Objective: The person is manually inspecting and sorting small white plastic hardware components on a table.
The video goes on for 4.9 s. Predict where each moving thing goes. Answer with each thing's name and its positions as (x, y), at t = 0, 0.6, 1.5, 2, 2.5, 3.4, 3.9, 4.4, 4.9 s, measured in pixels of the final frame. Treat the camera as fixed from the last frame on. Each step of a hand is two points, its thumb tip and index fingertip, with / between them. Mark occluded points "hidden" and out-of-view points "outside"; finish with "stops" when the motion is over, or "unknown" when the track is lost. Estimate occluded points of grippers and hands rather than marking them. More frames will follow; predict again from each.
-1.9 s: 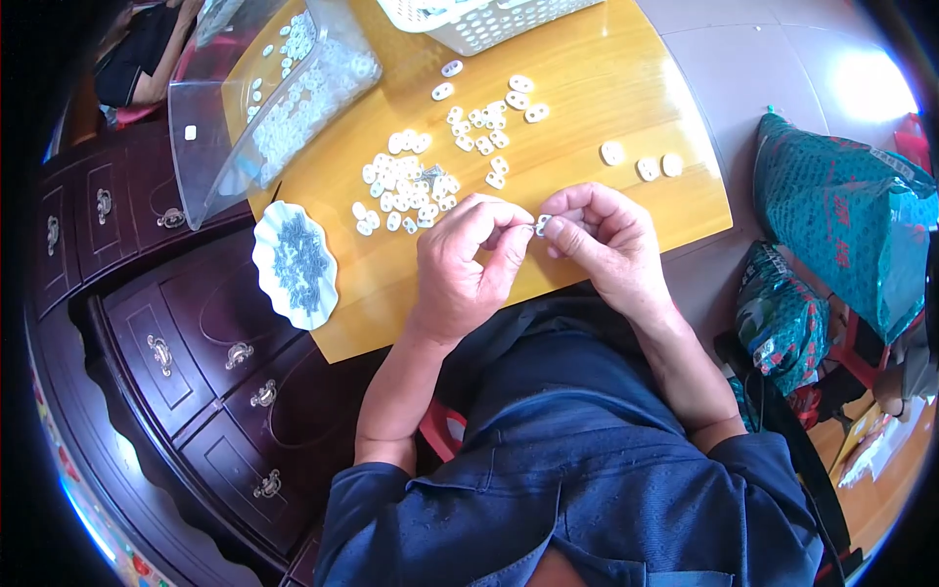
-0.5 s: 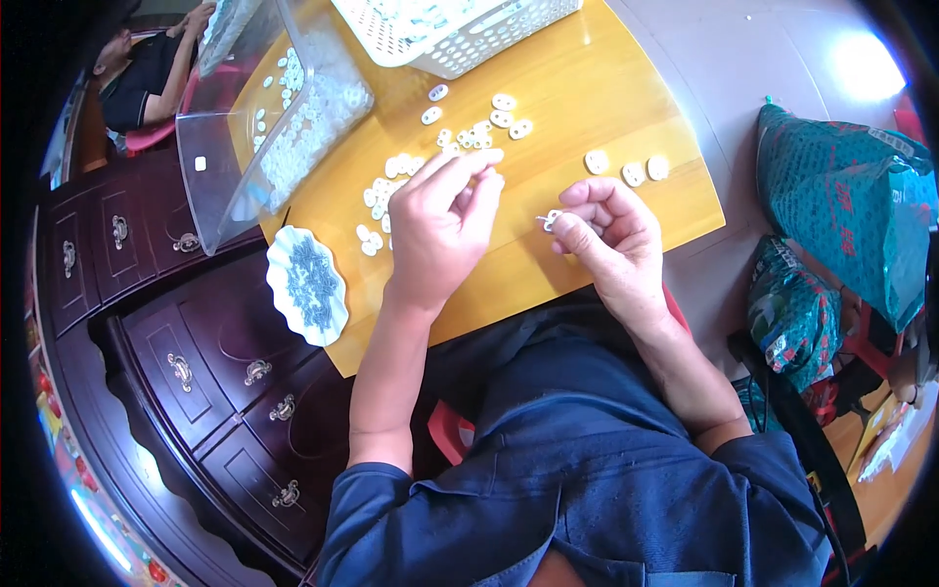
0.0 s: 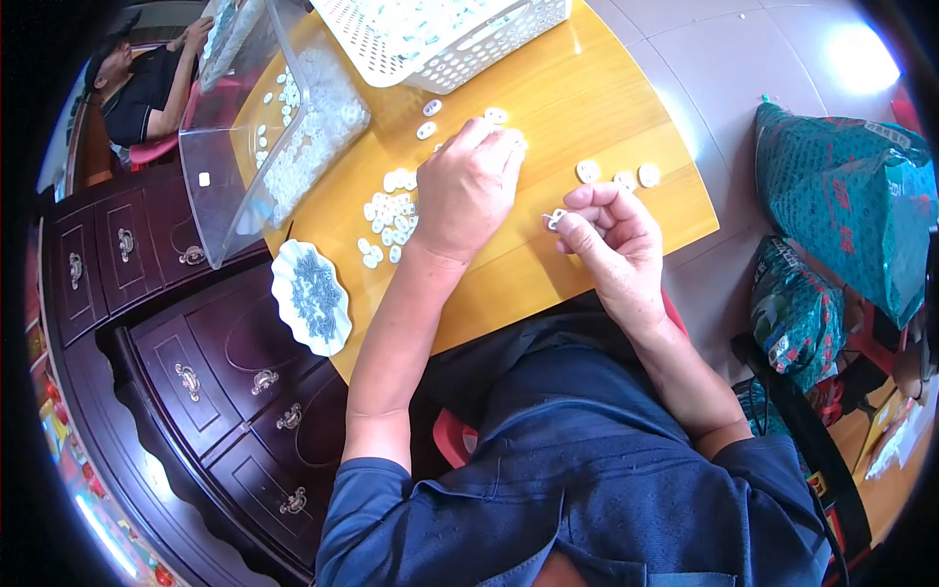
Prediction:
small white plastic cord-lock insert: (558, 220) (559, 218) (543, 231) (543, 230) (537, 238) (537, 240) (531, 243) (536, 235) (543, 241)
white oval two-hole plastic shell: (518, 141) (503, 210) (513, 239) (517, 232) (506, 232) (512, 234) (523, 237) (535, 233) (540, 238)
tiny metal spring: (546, 216) (551, 214) (534, 227) (534, 226) (524, 235) (527, 237) hidden hidden hidden
left hand: (519, 151)/(519, 139) (494, 209)/(508, 198) (511, 238)/(511, 224) (519, 237)/(516, 216) (505, 235)/(501, 212) (506, 238)/(509, 221) (514, 241)/(523, 223) (539, 254)/(538, 214) (547, 243)/(545, 213)
right hand: (567, 221)/(570, 201) (571, 219)/(573, 200) (554, 233)/(555, 212) (555, 234)/(556, 214) (545, 239)/(544, 225) (541, 240)/(543, 226) (540, 241)/(537, 226) (547, 233)/(537, 229) (558, 223)/(543, 237)

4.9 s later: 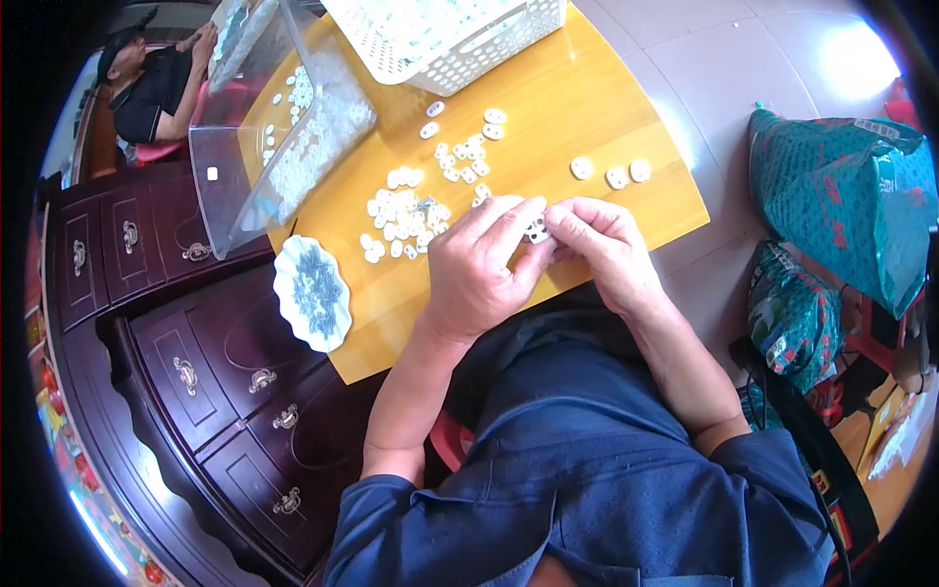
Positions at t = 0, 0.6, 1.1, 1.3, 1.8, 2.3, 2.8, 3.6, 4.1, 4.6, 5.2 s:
small white plastic cord-lock insert: (538, 232) (539, 232) (550, 226) (559, 218) (596, 197) (596, 192) stops
white oval two-hole plastic shell: (536, 229) (539, 230) (550, 226) (559, 218) (596, 197) (596, 192) stops
left hand: (543, 236)/(540, 205) (543, 235)/(541, 210) (539, 252)/(528, 217) (476, 249)/(466, 228) (422, 218)/(421, 208) (438, 208)/(436, 209) (450, 214)/(440, 211) (492, 262)/(485, 259) (483, 258)/(476, 259) (501, 278)/(496, 282) (501, 279)/(494, 281)
right hand: (553, 215)/(539, 229) (554, 217)/(541, 235) (560, 214)/(554, 228) (568, 211)/(571, 218) (601, 190)/(614, 196) (551, 214)/(560, 212) (505, 257)/(515, 253) (508, 240)/(504, 255) (510, 238)/(518, 241) (500, 181)/(507, 176) (493, 201)/(497, 194)

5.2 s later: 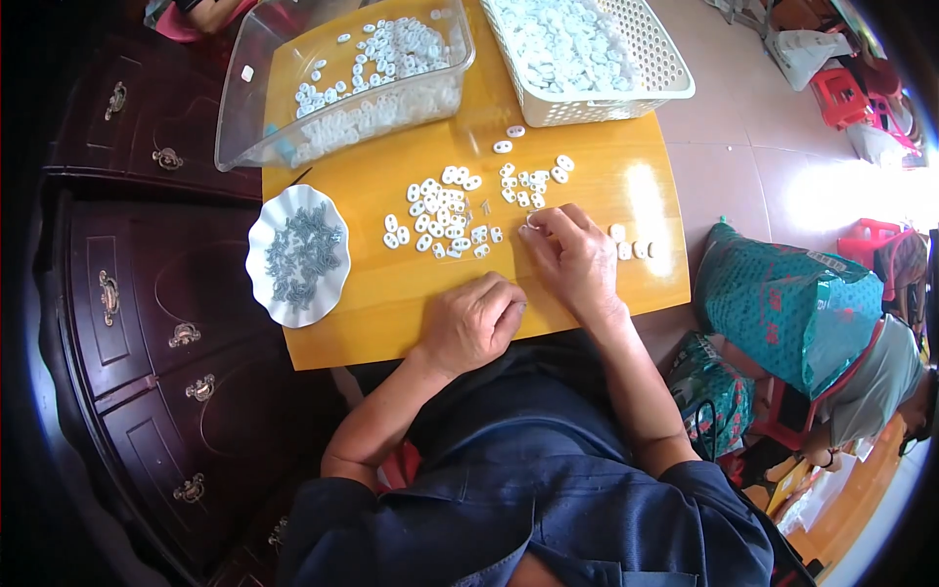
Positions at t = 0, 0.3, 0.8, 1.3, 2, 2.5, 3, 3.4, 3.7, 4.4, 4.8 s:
small white plastic cord-lock insert: (531, 220) (530, 223) (543, 248) (558, 276) (557, 279) (558, 278) (561, 279) (583, 273) (586, 274) (583, 270) (576, 268)
white oval two-hole plastic shell: (403, 235) (403, 235) (403, 235) (403, 235) (403, 235) (403, 235) (403, 235) (402, 235) (400, 235) (461, 254) (506, 274)
tiny metal spring: hidden hidden hidden (539, 269) (548, 275) (551, 276) (556, 276) (575, 268) (579, 267) (574, 268) (563, 272)
left hand: (519, 303)/(514, 302) (517, 301)/(515, 302) (513, 301)/(511, 300) (531, 264)/(530, 263) (543, 273)/(541, 270) (541, 273)/(542, 272) (550, 275)/(550, 271) (423, 244)/(423, 230) (398, 248)/(399, 233) (448, 261)/(455, 253) (505, 283)/(507, 262)
right hand: (534, 232)/(539, 227) (528, 236)/(534, 236) (542, 252)/(554, 247) (565, 277)/(560, 267) (559, 277)/(569, 275) (558, 276)/(569, 275) (564, 277)/(574, 277) (590, 268)/(589, 262) (595, 265)/(590, 263) (581, 275)/(579, 267) (579, 271)/(570, 271)

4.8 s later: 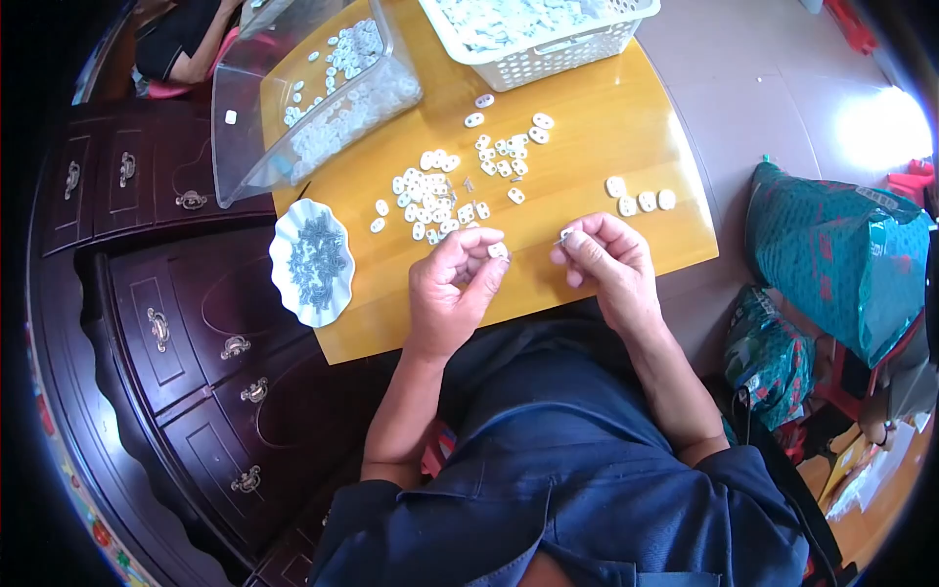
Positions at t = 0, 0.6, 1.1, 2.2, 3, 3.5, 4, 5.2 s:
small white plastic cord-lock insert: (566, 235) (561, 241) (556, 243) (580, 223) (555, 245) (550, 253) stops
white oval two-hole plastic shell: (497, 251) (536, 254) (534, 252) hidden (504, 248) (524, 255) (528, 260) (542, 252)
tiny metal spring: (558, 241) (550, 249) (547, 250) (573, 220) (545, 248) (538, 257) (539, 259) hidden
left hand: (497, 260)/(496, 238) (537, 266)/(534, 238) (532, 267)/(531, 233) (594, 304)/(588, 299) (509, 262)/(500, 232) (527, 269)/(522, 237) (531, 273)/(528, 242) (553, 264)/(555, 227)
right hand: (574, 236)/(566, 238) (571, 240)/(562, 235) (566, 245)/(558, 236) (589, 224)/(585, 217) (565, 245)/(562, 237) (558, 253)/(552, 246) (554, 255)/(550, 247) (559, 244)/(547, 246)

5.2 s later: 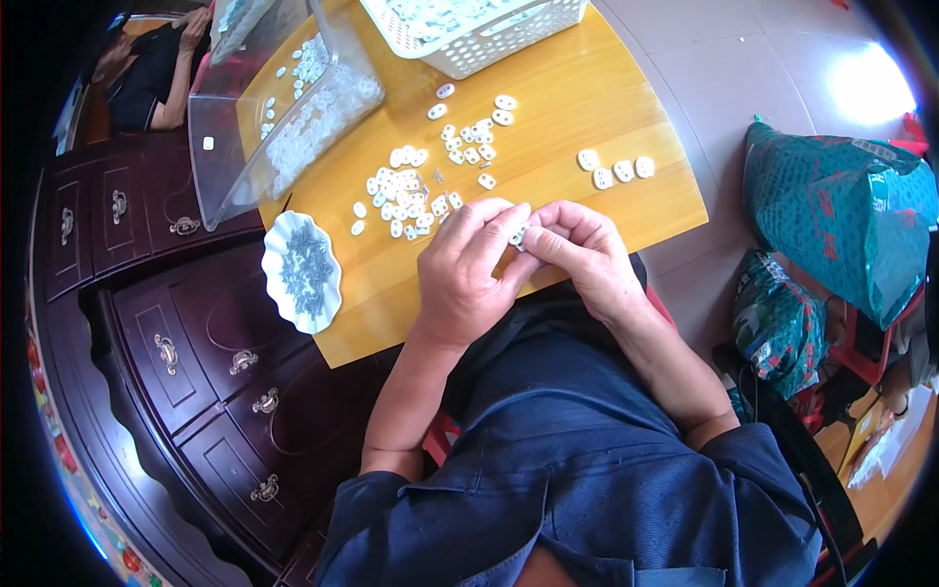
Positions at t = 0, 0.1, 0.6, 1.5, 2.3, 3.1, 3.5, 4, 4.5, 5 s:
white oval two-hole plastic shell: (516, 236) (519, 236) (521, 235) (531, 234) (533, 238) (596, 184) (580, 191) stops
left hand: (531, 248)/(524, 209) (531, 244)/(527, 211) (533, 247)/(531, 216) (540, 240)/(535, 213) (546, 241)/(540, 217) (490, 164)/(485, 170) (497, 171)/(487, 166) (529, 245)/(518, 241) (514, 253)/(510, 247) (506, 230)/(498, 227)
right hand: (532, 226)/(522, 230) (537, 225)/(525, 233) (538, 225)/(527, 243) (548, 222)/(536, 237) (555, 225)/(549, 239) (611, 185)/(626, 192) (582, 199)/(596, 204) (547, 227)/(539, 247) (536, 228)/(528, 247) (523, 230)/(526, 230)

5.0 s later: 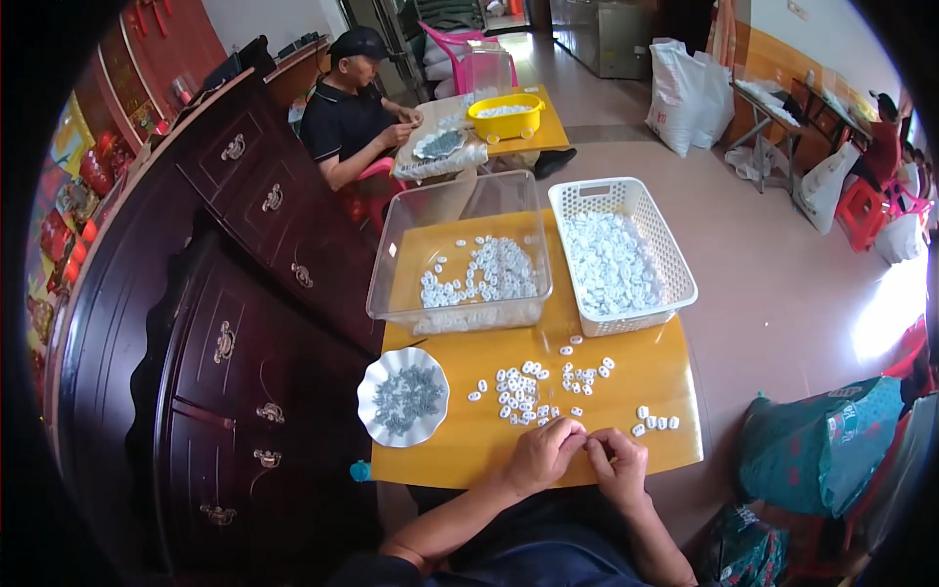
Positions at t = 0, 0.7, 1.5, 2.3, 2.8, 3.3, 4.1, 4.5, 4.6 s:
small white plastic cord-lock insert: hidden hidden (588, 372) (588, 372) (591, 372) (590, 416) (598, 433) stops
left hand: (584, 438)/(579, 435) (554, 435)/(551, 441) (560, 450)/(557, 450) (555, 458)/(552, 459) (554, 458)/(552, 459) (555, 445)/(552, 450) (582, 431)/(579, 437) stops
right hand: (590, 442)/(592, 443) (565, 440)/(569, 440) (583, 432)/(586, 432) (595, 371)/(595, 368) (591, 372)/(594, 370) (594, 418)/(594, 416) (599, 434)/(593, 437) stops

